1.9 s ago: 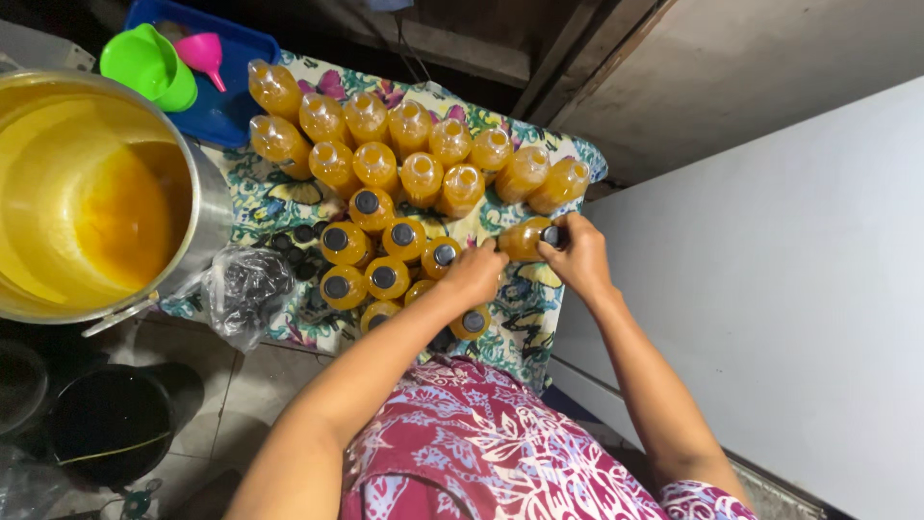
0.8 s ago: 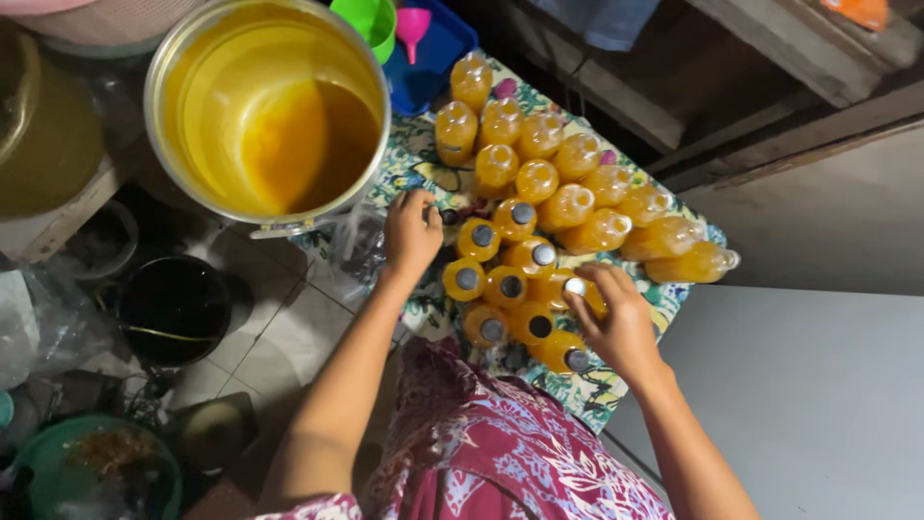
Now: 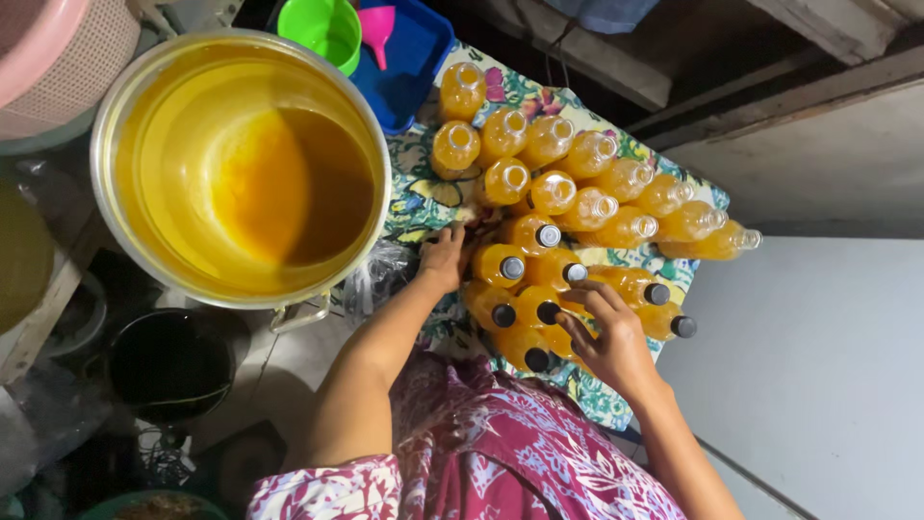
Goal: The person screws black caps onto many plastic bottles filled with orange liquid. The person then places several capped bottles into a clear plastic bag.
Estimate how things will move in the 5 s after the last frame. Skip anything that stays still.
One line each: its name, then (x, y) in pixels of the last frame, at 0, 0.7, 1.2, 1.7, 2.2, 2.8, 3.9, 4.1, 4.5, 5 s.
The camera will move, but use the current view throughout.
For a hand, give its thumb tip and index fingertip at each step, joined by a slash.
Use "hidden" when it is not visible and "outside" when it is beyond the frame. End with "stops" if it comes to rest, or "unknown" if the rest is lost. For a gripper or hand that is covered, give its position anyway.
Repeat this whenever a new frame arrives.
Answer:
plastic bottle of orange liquid: (621, 227) (621, 227) (621, 227) (621, 227) (613, 219) (610, 216) (620, 228) (678, 244) (770, 368) (641, 361)
black bottle cap: hidden hidden (536, 273) (678, 269) (626, 217) (620, 209) (633, 224) (713, 244) (816, 366) (659, 366)
left hand: (458, 277)/(461, 222) (458, 230)/(454, 210) (504, 285)/(519, 269) (590, 245)/(576, 244) (598, 235)/(589, 187) (601, 230)/(593, 192) (596, 244)/(592, 221) (609, 267)/(604, 246) (605, 368)/(605, 340) (580, 333)/(586, 328)
right hand: (559, 318)/(565, 296) (556, 329)/(560, 308) (538, 295)/(545, 261) (671, 278)/(688, 256) (629, 227)/(627, 202) (609, 213)/(628, 205) (621, 232)/(635, 207) (695, 252)/(719, 230) (794, 362)/(823, 352) (648, 370)/(664, 356)

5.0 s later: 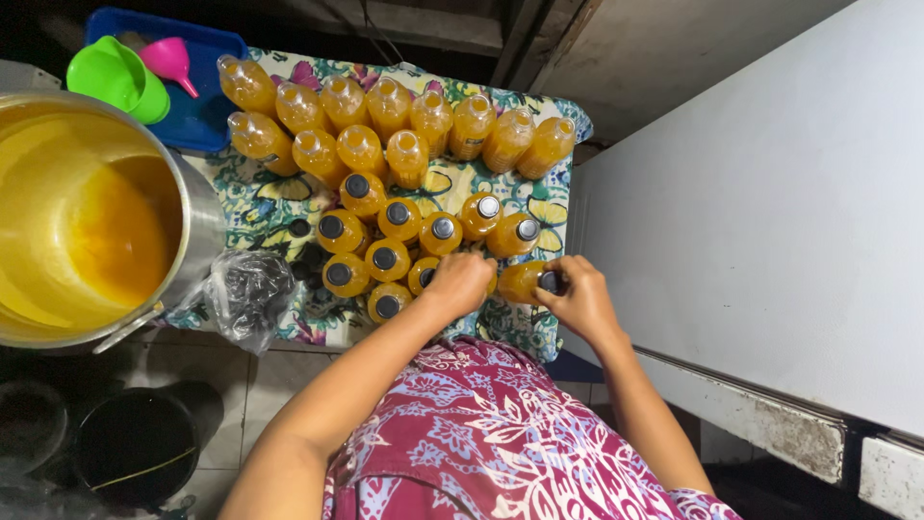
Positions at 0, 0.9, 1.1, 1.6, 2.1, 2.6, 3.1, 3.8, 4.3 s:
plastic bottle of orange liquid: (527, 282) (507, 274) stops
plastic bottle of orange liquid: (407, 159) (407, 159) (407, 159) (415, 149) (416, 152) (415, 146) (418, 158) (512, 266) (477, 311)
black bottle cap: (550, 282) (526, 276) stops
black bottle cap: hidden hidden hidden (417, 139) (413, 145) (411, 139) (417, 149) (566, 245) (496, 318)
left hand: (479, 279)/(485, 272) (509, 201)/(515, 194) (472, 177)/(485, 176) (439, 161)/(399, 121) (427, 163)/(420, 144) (436, 160)/(419, 149) (433, 166)/(412, 141) (439, 234)/(432, 214) (371, 256)/(372, 250)
right hand: (537, 289)/(549, 269) (493, 256)/(503, 230) (476, 222)/(476, 199) (424, 149)/(410, 127) (418, 148)/(413, 135) (415, 160)/(399, 124) (414, 167)/(409, 138) (539, 252)/(561, 228) (488, 328)/(498, 304)

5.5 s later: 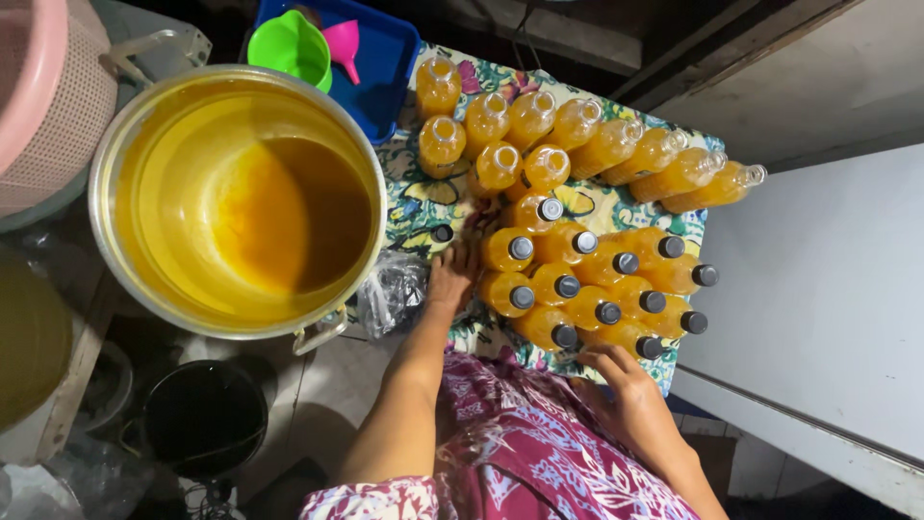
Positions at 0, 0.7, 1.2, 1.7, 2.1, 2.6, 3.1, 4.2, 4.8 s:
plastic bottle of orange liquid: (716, 186) (716, 186) (716, 186) (716, 186) (716, 186) (716, 186) (716, 186) (703, 177) (695, 183)
handful of black bottle caps: hidden (430, 239) (427, 245) (423, 251) (528, 270) (575, 291) (616, 305) hidden hidden
black bottle cap: hidden hidden hidden hidden hidden (670, 290) (693, 287) (696, 169) (691, 170)
left hand: (476, 258)/(477, 228) (432, 216)/(432, 206) (440, 242)/(451, 221) (432, 247)/(437, 240) (519, 288)/(536, 283) (585, 266)/(603, 270) (640, 273)/(650, 292) (650, 210)/(681, 190) (647, 214)/(680, 196)
right hand: (576, 384)/(579, 357) (516, 375)/(517, 358) (441, 340)/(425, 275) (432, 346)/(439, 311) (499, 341)/(496, 304) (665, 298)/(662, 275) (671, 288)/(665, 272) (693, 181)/(694, 155) (683, 178)/(700, 170)

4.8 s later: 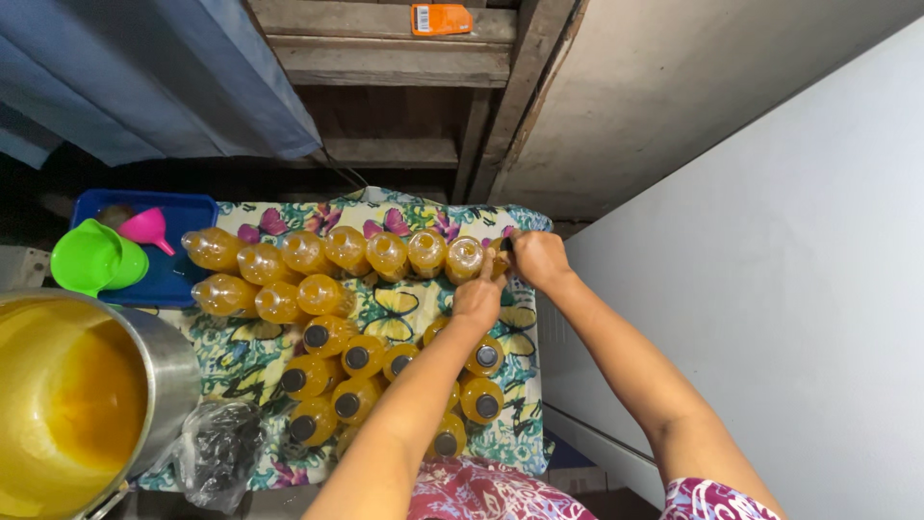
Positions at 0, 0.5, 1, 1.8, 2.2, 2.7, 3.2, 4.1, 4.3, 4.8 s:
plastic bottle of orange liquid: (500, 260) (500, 260) (505, 257) (502, 256) (501, 259) (525, 313) (517, 366) stops
handful of black bottle caps: hidden hidden hidden hidden hidden (437, 339) (436, 386) (432, 297) hidden hidden
black bottle cap: (507, 244) (509, 246) (511, 247) hidden hidden (544, 308) (530, 367) stops
black bottle cap: hidden hidden hidden hidden hidden hidden hidden (508, 282) (503, 248) (472, 246)
left hand: (486, 292)/(515, 266) (491, 288)/(519, 268) (495, 287)/(511, 274) (504, 279)/(510, 269) (498, 287)/(507, 281) (449, 312)/(451, 304) (444, 359)/(449, 356) (456, 291)/(457, 293) (468, 265)/(460, 246) (471, 281)/(449, 240)
right hand: (502, 253)/(517, 242) (507, 254)/(516, 243) (510, 264)/(510, 233) (498, 245)/(527, 244) (506, 270)/(511, 235) (537, 316)/(549, 295) (524, 369)/(533, 348) (509, 261)/(503, 268) (480, 250)/(493, 235) (475, 256)/(465, 233)

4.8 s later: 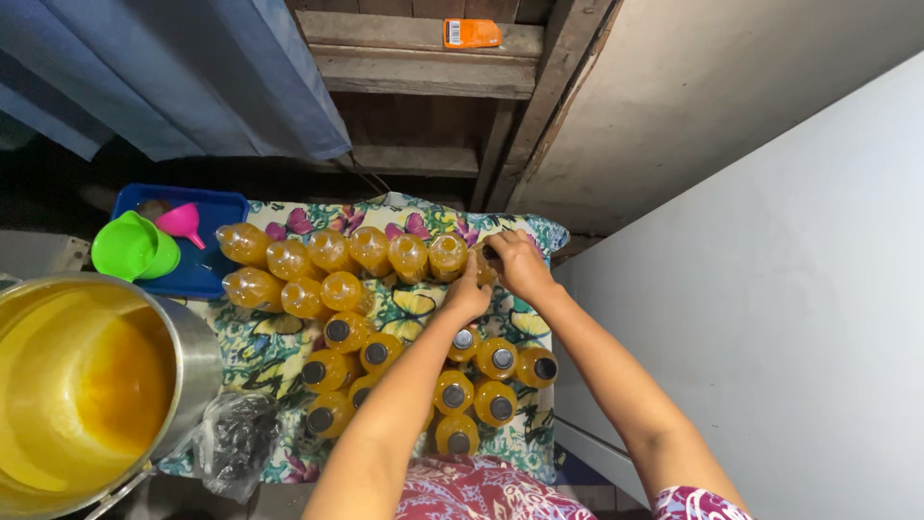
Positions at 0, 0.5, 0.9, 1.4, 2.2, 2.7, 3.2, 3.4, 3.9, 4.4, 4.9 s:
plastic bottle of orange liquid: (485, 263) (484, 265) (486, 266) (494, 275) (565, 437) (538, 415) (528, 424) stops
plastic bottle of orange liquid: (305, 299) (305, 299) (305, 299) (305, 299) (305, 299) (305, 299) (305, 299) (305, 299) (305, 299) (333, 293) (327, 297)
handful of black bottle caps: hidden hidden hidden (446, 324) (395, 385) (386, 408) (412, 417) (403, 422) (309, 392) hidden hidden
black bottle cap: (491, 253) (492, 251) (501, 259) (514, 269) (596, 441) (551, 421) hidden hidden hidden hidden hidden
black bottle cap: hidden hidden hidden hidden hidden hidden hidden hidden (409, 331) (337, 291) hidden
left hand: (488, 287)/(469, 247) (488, 290)/(474, 254) (488, 297)/(474, 247) (459, 294)/(465, 286) (399, 364)/(415, 349) (399, 388)/(412, 370) (418, 425)/(434, 365) (414, 423)/(429, 359) (309, 355)/(315, 363) (348, 304)/(322, 272) (357, 300)/(338, 273)
right hand: (494, 263)/(485, 240) (479, 259)/(500, 249) (484, 257)/(489, 248) (501, 270)/(512, 249) (577, 432)/(592, 410) (546, 418)/(557, 399) (432, 435)/(415, 402) (411, 437)/(388, 408) (413, 342)/(405, 320) (342, 302)/(329, 279) (345, 300)/(324, 280)

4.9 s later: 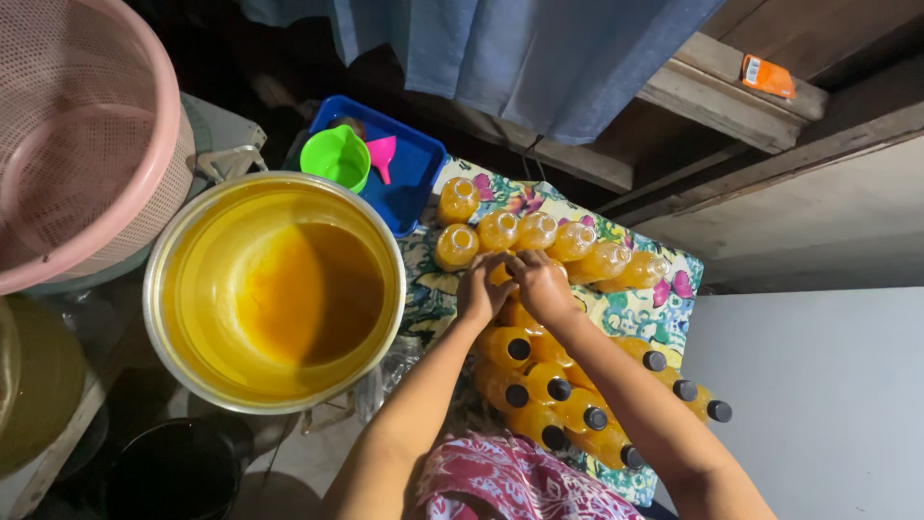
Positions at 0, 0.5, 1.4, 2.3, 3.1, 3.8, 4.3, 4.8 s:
plastic bottle of orange liquid: (498, 270) (500, 274) (492, 283) (650, 474) (555, 438) (573, 460) stops
handful of black bottle caps: hidden hidden hidden (478, 372) (490, 420) hidden hidden hidden
black bottle cap: hidden hidden (504, 283) (718, 497) (567, 446) (576, 458) (584, 468) (584, 468)
black bottle cap: hidden hidden hidden hidden hidden (549, 399) (587, 290) (547, 273)
left hand: (517, 281)/(507, 249) (513, 286)/(504, 255) (491, 302)/(478, 264) (512, 372)/(507, 357) (499, 407)/(503, 391) (532, 392)/(531, 389) (529, 294)/(519, 271) (544, 291)/(540, 257)
right hand: (518, 280)/(505, 254) (495, 264)/(523, 274) (497, 290)/(497, 263) (679, 491)/(701, 458) (550, 453)/(566, 433) (544, 425)/(551, 398) (571, 284)/(579, 275) (547, 286)/(540, 260)

